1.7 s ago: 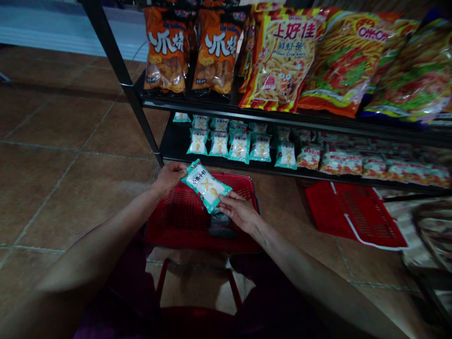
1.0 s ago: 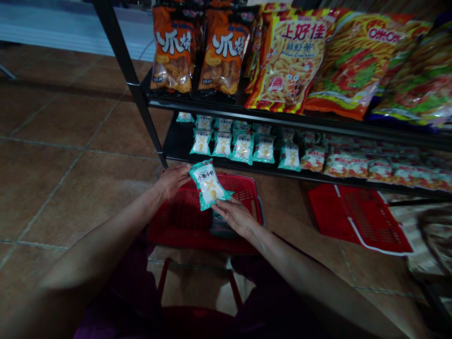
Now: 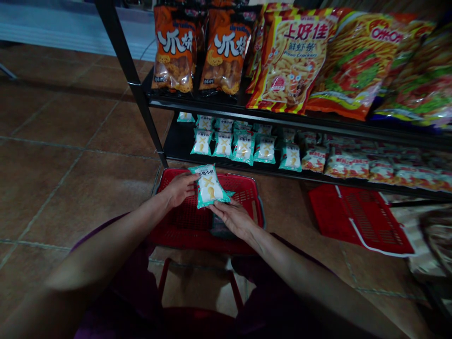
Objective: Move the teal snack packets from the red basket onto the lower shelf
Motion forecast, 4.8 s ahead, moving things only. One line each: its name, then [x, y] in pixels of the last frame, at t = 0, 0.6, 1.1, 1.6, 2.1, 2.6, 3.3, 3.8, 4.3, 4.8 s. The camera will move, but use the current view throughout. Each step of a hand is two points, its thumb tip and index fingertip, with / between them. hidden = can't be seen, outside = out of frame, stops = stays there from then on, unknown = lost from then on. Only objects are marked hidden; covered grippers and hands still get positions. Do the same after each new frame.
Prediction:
teal and white snack packet: [208, 186] [202, 185] [213, 195] [212, 196] [217, 192] [218, 191] [207, 178] [210, 178] [211, 178] [207, 178]
left hand: [201, 175]/[200, 175] [203, 182]/[202, 176] [215, 193]/[214, 184] [213, 188]/[212, 189] [214, 192]/[214, 191] [217, 203]/[215, 196] [206, 186]/[207, 183] [210, 186]/[209, 183] [211, 189]/[209, 185] [205, 194]/[205, 183]
right hand: [215, 202]/[218, 197] [210, 208]/[212, 201] [222, 188]/[221, 189] [222, 186]/[221, 189] [226, 183]/[224, 185] [227, 182]/[225, 185] [219, 193]/[220, 191] [218, 193]/[222, 191] [218, 196]/[224, 193] [213, 196]/[219, 192]

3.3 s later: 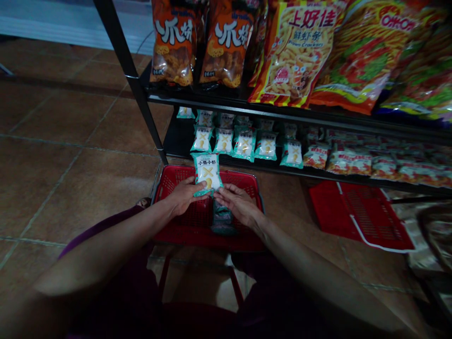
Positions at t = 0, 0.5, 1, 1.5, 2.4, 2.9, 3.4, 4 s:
left hand: [207, 183]/[208, 180] [211, 182]/[209, 179] [211, 186]/[210, 181] [206, 190]/[205, 179] [208, 191]/[208, 179] [211, 192]/[211, 180] [206, 192]/[207, 180] [205, 188]/[206, 176]

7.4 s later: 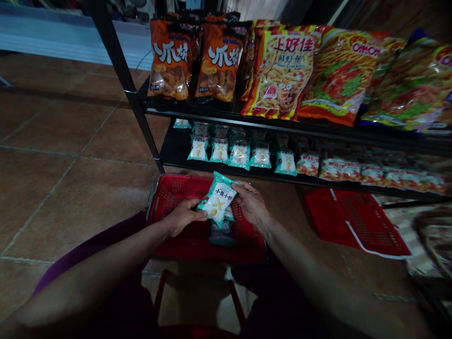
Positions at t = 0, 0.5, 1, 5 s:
teal and white snack packet: [219, 199] [197, 185] [191, 176] [178, 133]
left hand: [211, 214]/[211, 205] [193, 195]/[192, 191] [189, 188]/[189, 185] [178, 132]/[178, 131]
right hand: [232, 185]/[234, 185] [208, 194]/[209, 184] [197, 192]/[198, 183] unknown

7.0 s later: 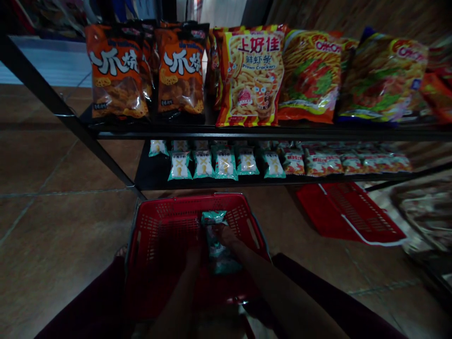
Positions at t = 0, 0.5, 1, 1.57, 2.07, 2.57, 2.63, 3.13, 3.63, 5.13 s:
teal and white snack packet: hidden hidden [209, 219] [208, 223] [208, 211] [216, 222] [217, 224] [219, 249] [217, 222] [222, 235]

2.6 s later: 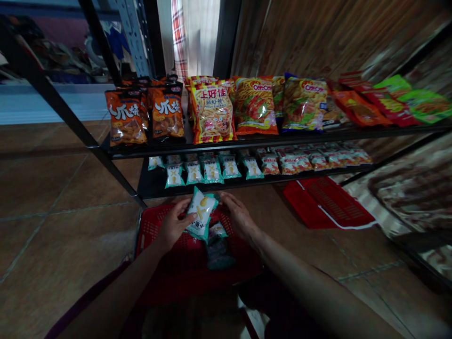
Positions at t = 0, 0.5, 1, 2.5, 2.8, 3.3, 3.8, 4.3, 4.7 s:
teal and white snack packet: [201, 214] [203, 230] [202, 212] [206, 221] [209, 219] [211, 219] [208, 222] stops
left hand: [197, 215]/[193, 201] [198, 233]/[202, 213] [178, 204]/[178, 201] [207, 228]/[201, 209] [209, 226]/[203, 207] [207, 211]/[207, 201] [200, 207]/[202, 202] stops
right hand: [221, 195]/[216, 195] [207, 218]/[205, 219] [211, 205]/[210, 204] [220, 197]/[218, 201] [221, 195]/[222, 198] [221, 197]/[222, 199] [217, 198]/[215, 200] stops

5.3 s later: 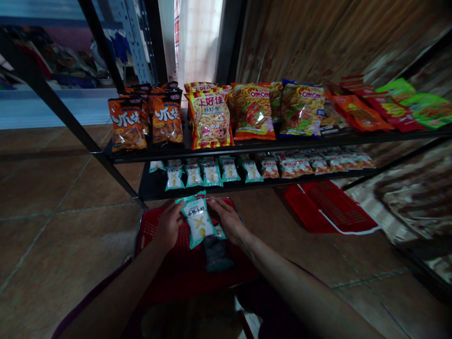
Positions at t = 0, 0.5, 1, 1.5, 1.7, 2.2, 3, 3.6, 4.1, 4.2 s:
teal and white snack packet: [197, 219] [191, 211] [192, 212] [191, 215] [192, 214] [193, 210] [194, 205] [202, 211] stops
left hand: [186, 207]/[187, 202] [175, 206]/[173, 198] [173, 201]/[175, 198] [173, 201]/[173, 201] [171, 199]/[171, 199] [177, 203]/[178, 203] [191, 215]/[191, 207] [197, 224]/[197, 211] stops
right hand: [211, 201]/[208, 199] [202, 219]/[204, 223] [201, 224]/[207, 227] [198, 226]/[206, 229] [200, 227]/[207, 232] [201, 225]/[207, 228] [198, 230]/[201, 226] [220, 196]/[219, 197] stops

